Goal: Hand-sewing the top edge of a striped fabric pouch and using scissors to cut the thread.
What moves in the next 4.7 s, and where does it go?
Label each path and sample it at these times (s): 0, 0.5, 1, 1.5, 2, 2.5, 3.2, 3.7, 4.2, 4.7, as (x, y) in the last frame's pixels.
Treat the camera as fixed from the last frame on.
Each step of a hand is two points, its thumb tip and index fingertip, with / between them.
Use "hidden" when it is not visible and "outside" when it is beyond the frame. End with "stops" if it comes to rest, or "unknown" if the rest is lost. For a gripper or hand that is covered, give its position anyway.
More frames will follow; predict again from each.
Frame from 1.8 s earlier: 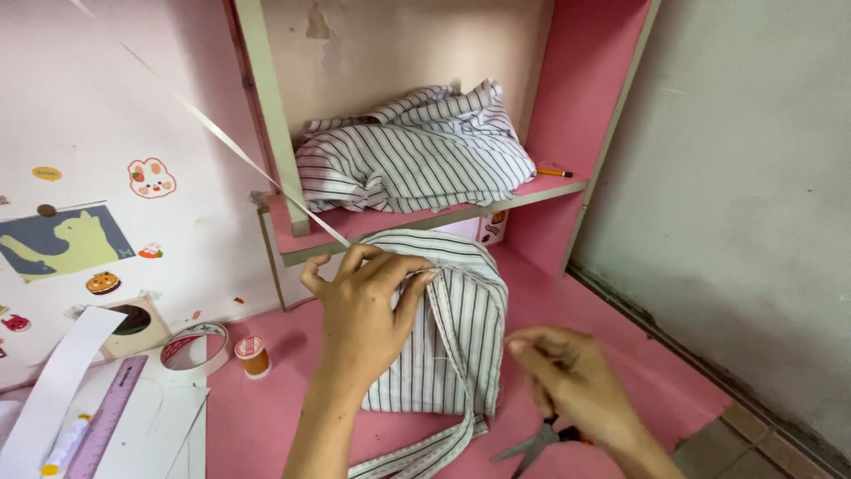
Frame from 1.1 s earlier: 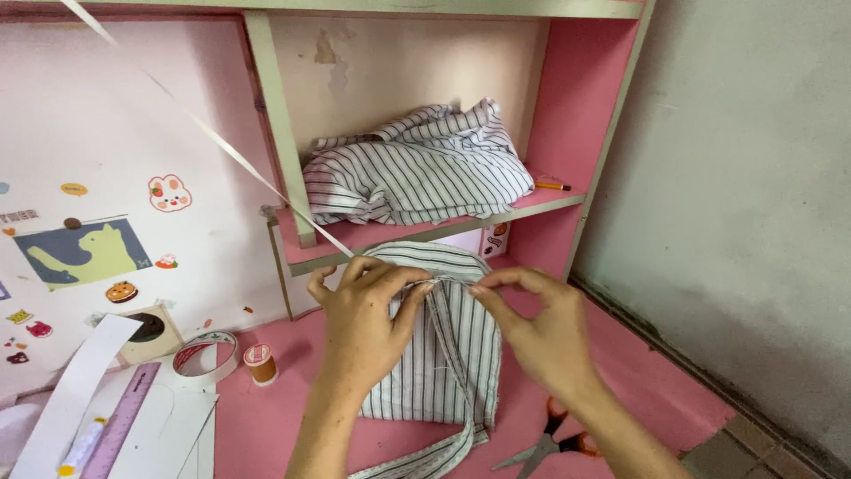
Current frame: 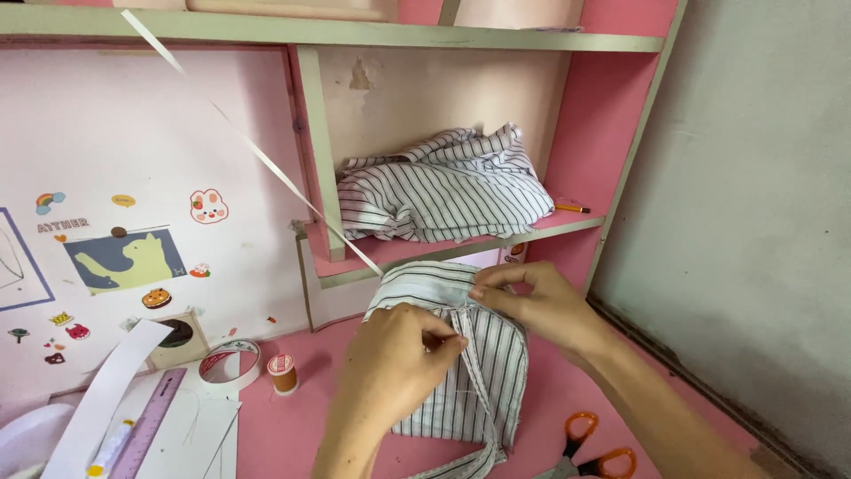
striped fabric pouch with straps: (449, 359) (439, 357) (436, 368) (442, 369) (450, 373) (456, 366) (462, 379) (463, 386) (460, 381) (461, 380)
sewing needle with thread: (468, 295) hidden hidden hidden (470, 304) (481, 294) (703, 356) (599, 334) (503, 323) (556, 300)
left hand: (462, 340)/(459, 349) (462, 329)/(461, 344) (465, 323)/(463, 330) (464, 323)/(472, 329) (466, 317)/(460, 302) (463, 314)/(465, 313) (467, 323)/(465, 317) (464, 328)/(468, 320) stops
right hand: (470, 294)/(466, 297) (457, 294)/(453, 302) (461, 291)/(449, 305) (468, 293)/(456, 310) (473, 293)/(467, 303) (482, 277)/(474, 286) (712, 346)/(716, 369) (596, 342)/(595, 321) (511, 325)/(503, 318) (564, 298)/(559, 297)

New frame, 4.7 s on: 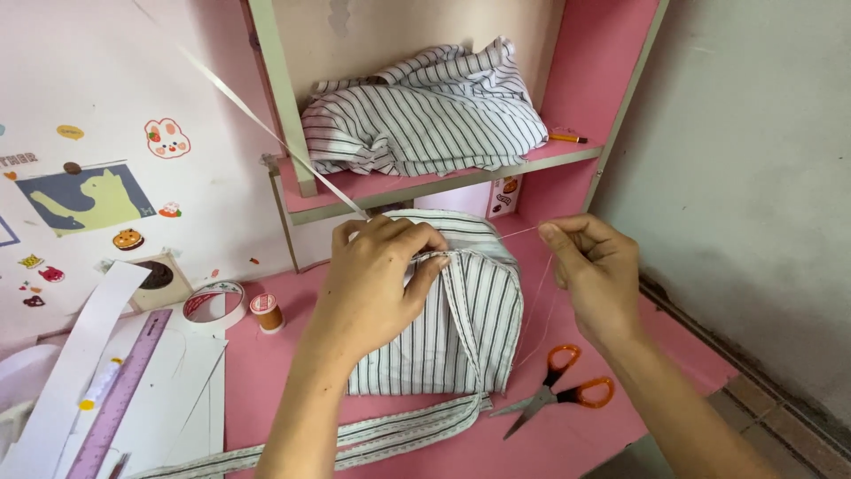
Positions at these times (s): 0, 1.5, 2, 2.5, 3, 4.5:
sewing needle with thread: (539, 229) hidden (492, 263) (472, 266) (464, 265) (463, 265)
left hand: (437, 261)/(441, 253) (460, 264)/(461, 253) (456, 261)/(469, 251) (459, 257)/(459, 242) (457, 256)/(455, 252) (457, 254)/(463, 251)
right hand: (547, 227)/(541, 225) (558, 309)/(555, 276) (504, 269)/(493, 270) (479, 275)/(469, 280) (478, 279)/(467, 281) (466, 276)/(451, 272)

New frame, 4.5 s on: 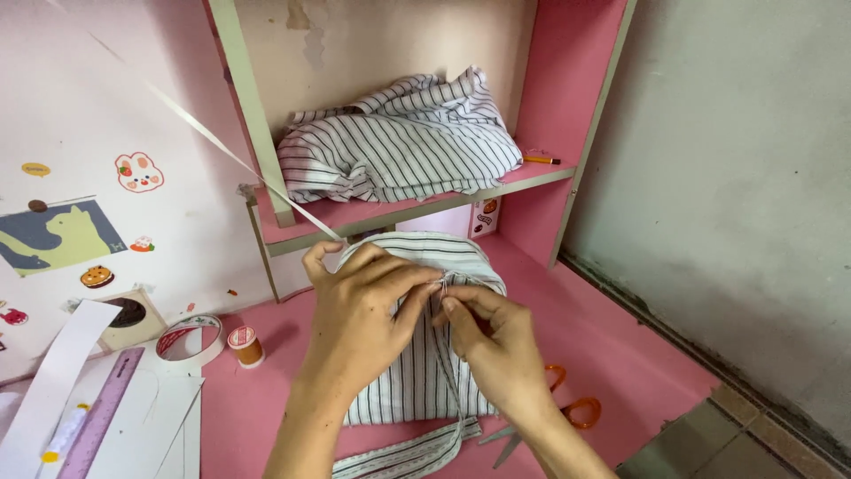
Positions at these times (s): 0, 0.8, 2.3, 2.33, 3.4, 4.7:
sewing needle with thread: (443, 290) (444, 280) (439, 261) (441, 256) (645, 322) (472, 276)
left hand: (435, 281)/(441, 277) (431, 274)/(436, 272) (418, 274)/(419, 282) (420, 276)/(420, 284) (432, 279)/(423, 281) (433, 295)/(426, 292)
right hand: (446, 302)/(431, 298) (451, 296)/(436, 285) (444, 232)/(433, 251) (457, 225)/(443, 239) (652, 320)/(655, 326) (474, 285)/(467, 278)

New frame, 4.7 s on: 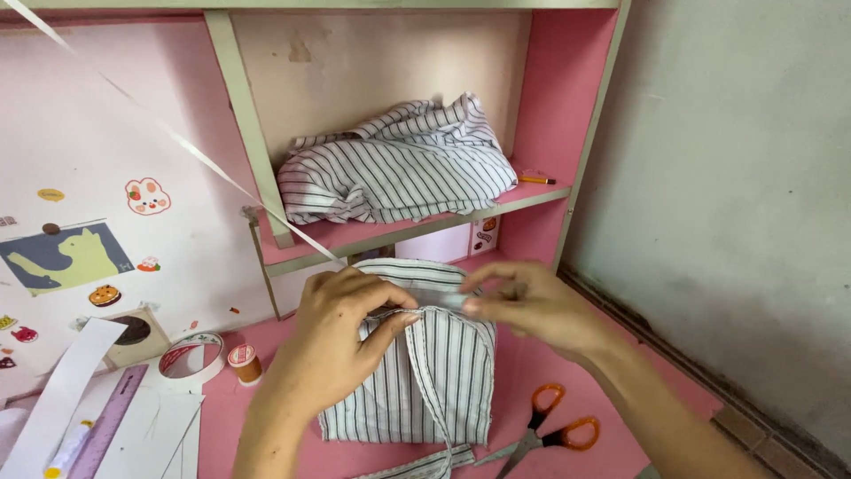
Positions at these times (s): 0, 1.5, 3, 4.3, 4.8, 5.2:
striped fabric pouch with straps: (412, 359) (403, 369) (432, 382) (427, 382) (418, 394) (409, 404)
sewing needle with thread: (460, 298) (423, 291) hidden (627, 379) (585, 388) (552, 396)
left hand: (419, 318)/(412, 315) (409, 322)/(412, 312) (420, 327)/(417, 316) (414, 314)/(416, 307) (402, 329)/(406, 318) (276, 431)/(237, 392)
right hand: (461, 308)/(456, 299) (425, 275)/(434, 283) (557, 307)/(541, 295) (632, 377)/(625, 387) unknown

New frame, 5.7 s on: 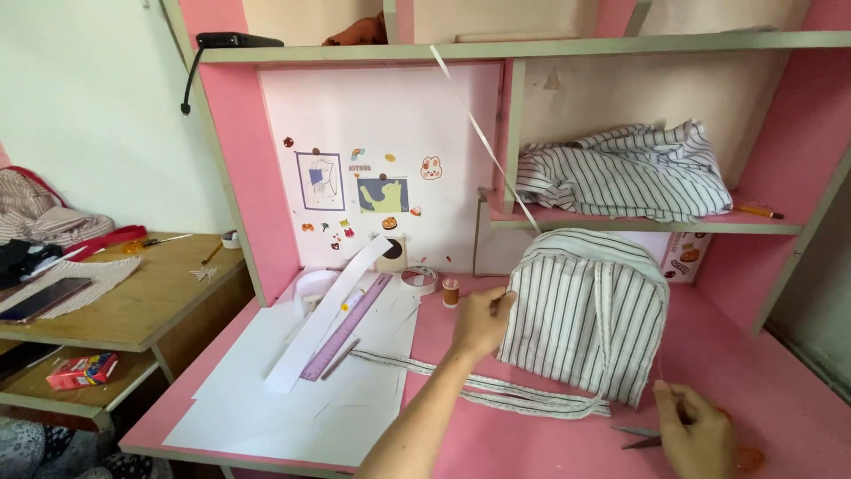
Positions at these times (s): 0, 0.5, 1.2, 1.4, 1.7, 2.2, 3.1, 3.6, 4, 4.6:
striped fabric pouch with straps: (585, 317) (506, 287) (549, 294) (549, 294) (546, 285) (544, 284) (553, 291) stops
sewing needle with thread: (660, 381) (652, 357) (634, 306) hidden hidden hidden hidden hidden hidden hidden
left hand: (510, 294)/(514, 313) (436, 259)/(444, 261) (480, 302)/(482, 304) (476, 305)/(480, 305) (475, 294)/(476, 288) (477, 297)/(479, 301) (492, 317)/(494, 325) (460, 317)/(465, 315) (526, 388)/(548, 386) (521, 354)/(521, 363)
right hand: (662, 386)/(663, 393) (661, 357)/(654, 360) (640, 307)/(632, 316) (636, 323)/(633, 331) (633, 332)/(632, 322) (605, 336)/(611, 343) (595, 334)/(595, 328) (594, 338)/(597, 348) (594, 341)/(600, 355) (590, 336)/(592, 332)

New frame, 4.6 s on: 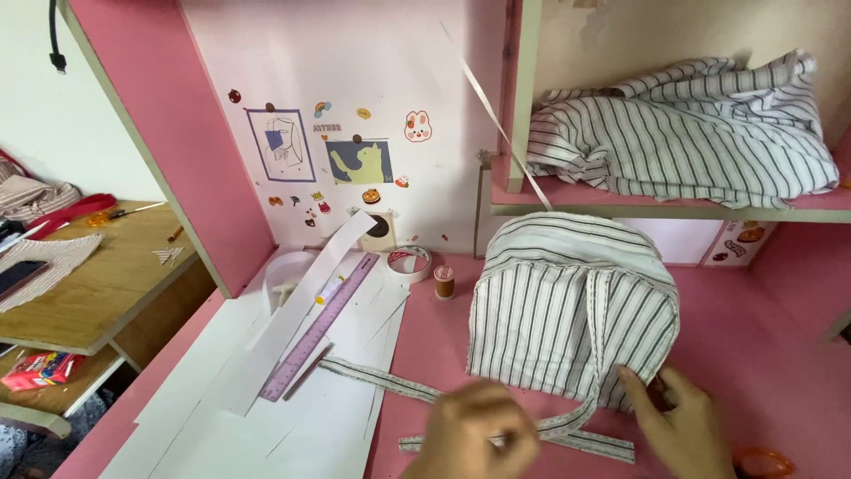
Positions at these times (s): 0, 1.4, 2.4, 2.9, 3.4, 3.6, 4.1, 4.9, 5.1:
striped fabric pouch with straps: (574, 309) (595, 303) (535, 322) (530, 321) (532, 325) (530, 326) (529, 322) (569, 327) (573, 322)
left hand: (525, 431)/(524, 445) (484, 340)/(488, 323) (433, 278)/(436, 258) (571, 291)/(564, 266) (559, 300)/(560, 270) (551, 300)/(556, 268) (555, 300)/(549, 271) (569, 304)/(592, 285) (573, 295)/(591, 278)
right hand: (623, 374)/(625, 362) (655, 379)/(675, 370) (621, 358)/(612, 337) (594, 372)/(584, 339) (595, 389)/(568, 375) (596, 379)/(566, 361) (607, 382)/(586, 363) (645, 344)/(650, 315) (644, 349)/(641, 318)

